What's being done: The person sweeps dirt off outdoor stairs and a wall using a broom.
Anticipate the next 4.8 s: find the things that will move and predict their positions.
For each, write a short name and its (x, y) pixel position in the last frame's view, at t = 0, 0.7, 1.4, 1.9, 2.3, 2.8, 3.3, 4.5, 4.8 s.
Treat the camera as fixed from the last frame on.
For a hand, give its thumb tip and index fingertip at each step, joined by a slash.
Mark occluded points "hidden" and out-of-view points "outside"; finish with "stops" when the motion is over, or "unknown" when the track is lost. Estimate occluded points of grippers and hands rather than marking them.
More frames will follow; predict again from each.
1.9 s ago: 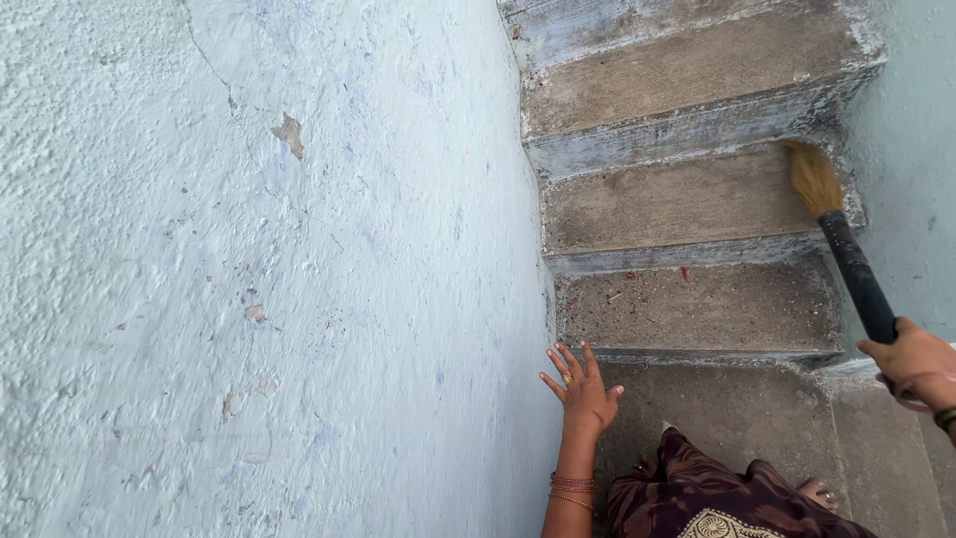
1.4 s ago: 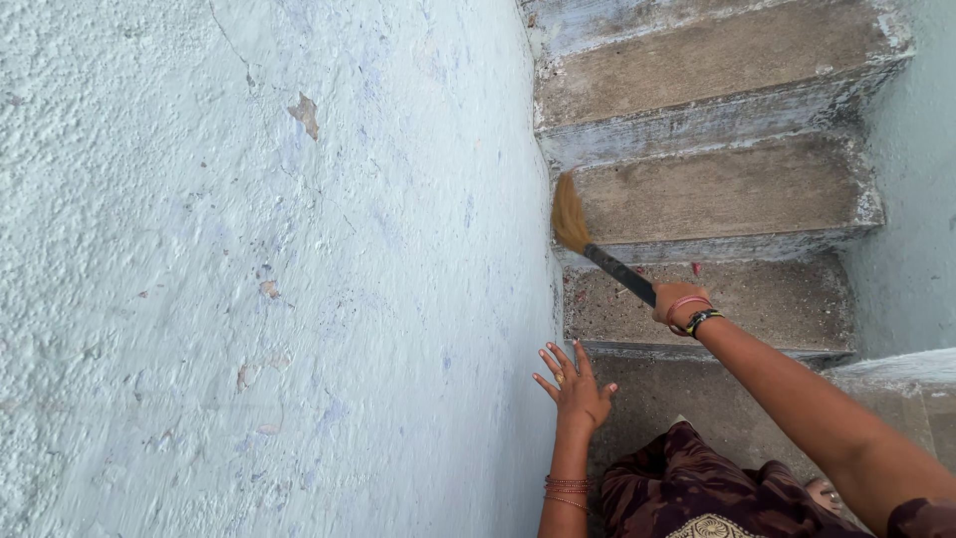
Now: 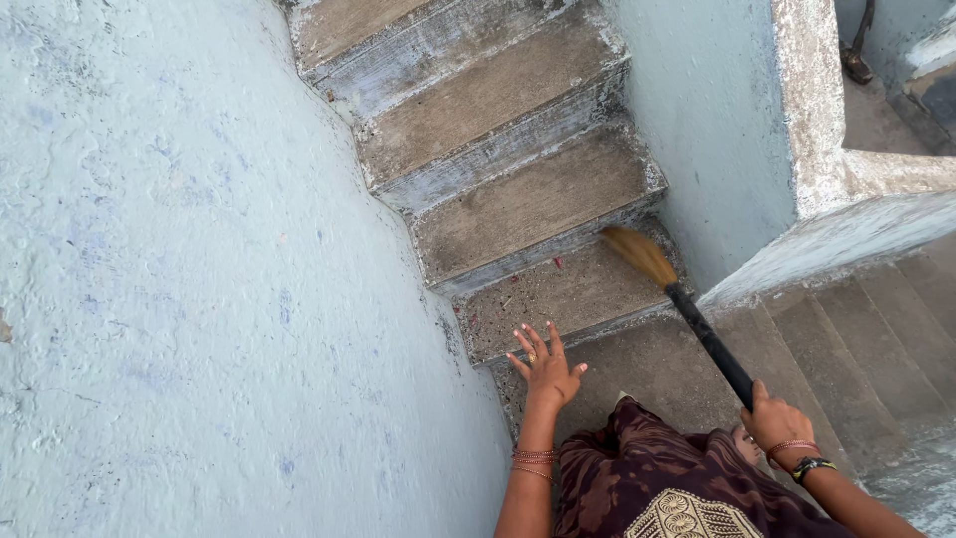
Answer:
grass broom with black handle: (680, 297) (664, 304) (673, 326) (670, 342) (673, 343) (708, 327) (694, 307) (645, 262) (635, 239)
left hand: (586, 366)/(546, 325) (594, 367)/(557, 324) (596, 363)/(556, 323) (596, 363)/(559, 322) (597, 363)/(561, 320) (602, 367)/(563, 329) (621, 378)/(573, 345) (680, 330)/(627, 339) (693, 325)/(641, 340)
right hand: (737, 409)/(753, 393) (716, 386)/(728, 369) (711, 397)/(730, 384) (739, 439)/(747, 407) (736, 447)/(747, 417) (775, 436)/(779, 400) (795, 398)/(779, 361) (753, 285)/(729, 260) (713, 264)/(707, 246)

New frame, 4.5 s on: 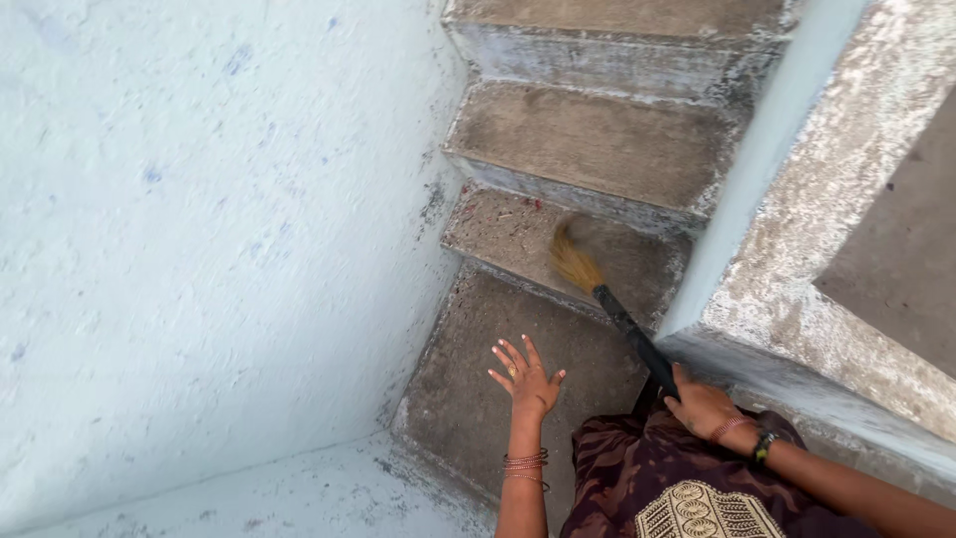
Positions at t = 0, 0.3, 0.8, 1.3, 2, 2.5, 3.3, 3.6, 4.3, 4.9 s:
grass broom with black handle: (609, 302) (624, 277) (610, 272) (647, 283) (617, 342) (582, 354) (574, 350) (637, 317) (475, 286) (493, 258)
left hand: (564, 374)/(520, 340) (575, 379)/(527, 350) (567, 382)/(519, 354) (538, 417)/(493, 385) (536, 447)/(497, 407) (543, 450)/(504, 409) (540, 440)/(502, 400) (541, 438)/(501, 400) (533, 430)/(485, 408) (525, 437)/(477, 427)
right hand: (666, 404)/(678, 369) (659, 358)/(677, 341) (663, 360)/(672, 331) (684, 374)/(700, 339) (662, 427)/(684, 397) (624, 458)/(647, 430) (645, 436)/(658, 406) (663, 404)/(687, 385) (531, 349)/(537, 323) (502, 316)/(511, 316)

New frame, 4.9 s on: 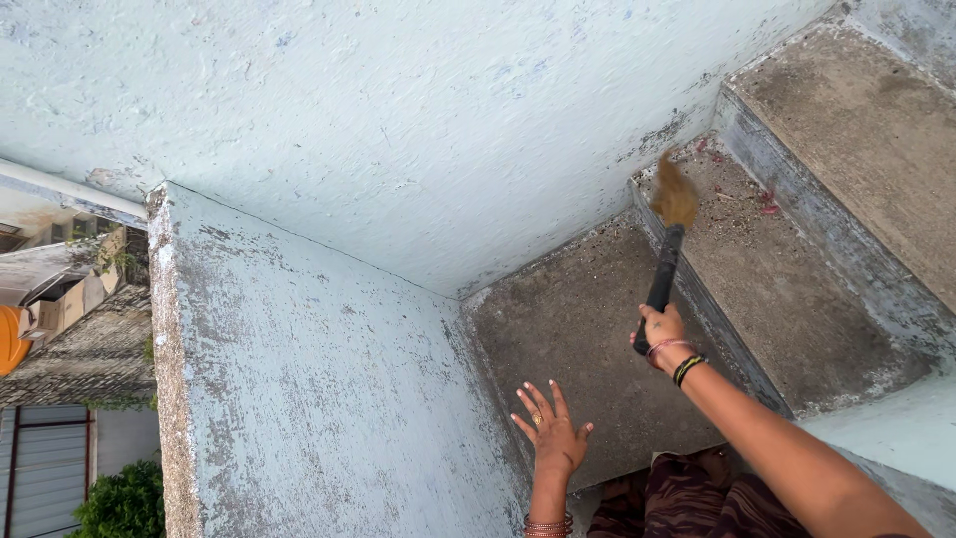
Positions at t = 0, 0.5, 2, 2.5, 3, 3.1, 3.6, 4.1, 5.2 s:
grass broom with black handle: (671, 247) (672, 232) (643, 276) (654, 306) (624, 287) (624, 273) (681, 246) (737, 207) (780, 263)
left hand: (591, 425)/(548, 383) (595, 421)/(550, 381) (588, 430)/(545, 386) (588, 432)/(549, 384) (581, 449)/(543, 398) (572, 460)/(535, 408) (569, 459)/(528, 412) (598, 435)/(551, 394) (629, 414)/(581, 373)
right hand: (637, 305)/(641, 310) (636, 303)/(649, 303) (638, 351)/(647, 344) (645, 384)/(659, 375) (617, 360)/(624, 356) (624, 333)/(631, 332) (664, 293)/(667, 301) (722, 260)/(726, 264) (735, 299)/(734, 305)

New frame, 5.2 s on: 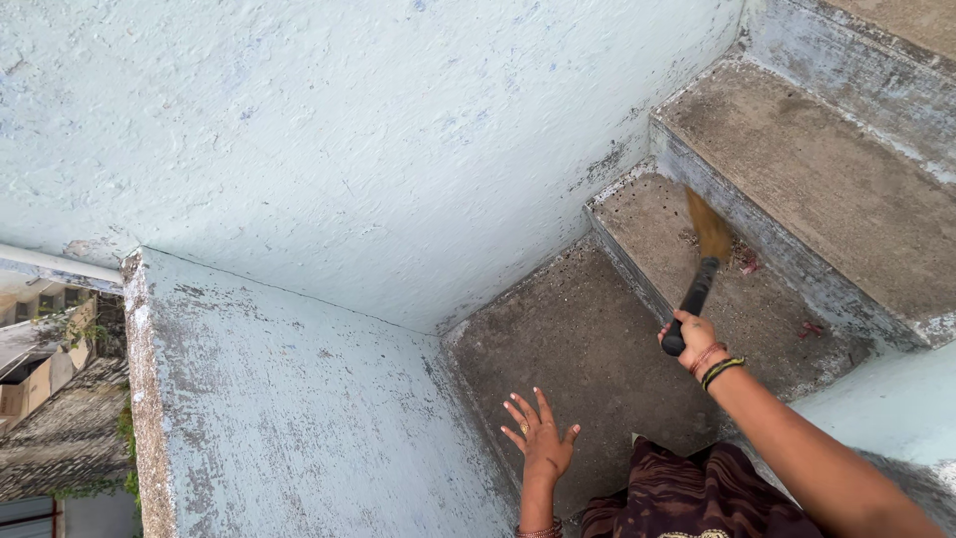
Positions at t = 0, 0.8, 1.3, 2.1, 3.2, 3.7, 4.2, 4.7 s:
grass broom with black handle: (708, 267) (630, 246) (656, 268) (606, 281) (576, 315) (613, 316) (553, 234) (582, 274)
left hand: (579, 428)/(533, 391) (581, 418)/(536, 382) (575, 387)/(530, 351) (518, 318)/(505, 265) (482, 327)/(487, 271) (457, 281)/(471, 232) (448, 234)/(463, 186) (446, 232)/(461, 187)
right hand: (672, 305)/(672, 311) (628, 326)/(635, 316) (637, 366)/(648, 358) (583, 343)/(591, 348) (521, 363)/(526, 368) (559, 330)/(558, 339) (495, 252)/(502, 265) (525, 283)/(523, 294)

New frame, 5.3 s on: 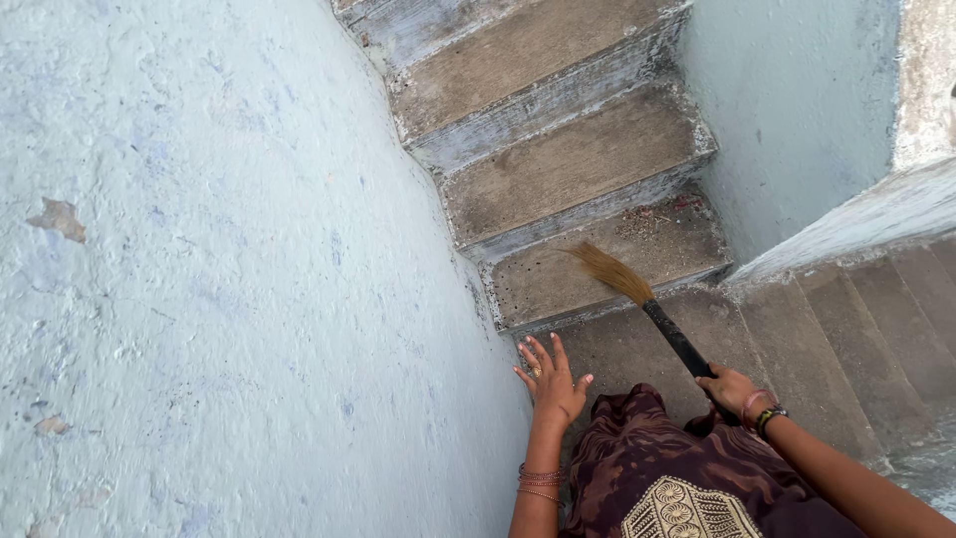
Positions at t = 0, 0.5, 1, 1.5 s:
grass broom with black handle: (657, 314) (757, 270) (764, 271) (782, 303)
left hand: (592, 377)/(550, 337) (628, 376)/(590, 333) (655, 381)/(613, 339) (675, 376)/(632, 332)
right hand: (695, 377)/(707, 365) (788, 366)/(807, 337) (805, 366)/(824, 336) (818, 394)/(835, 370)

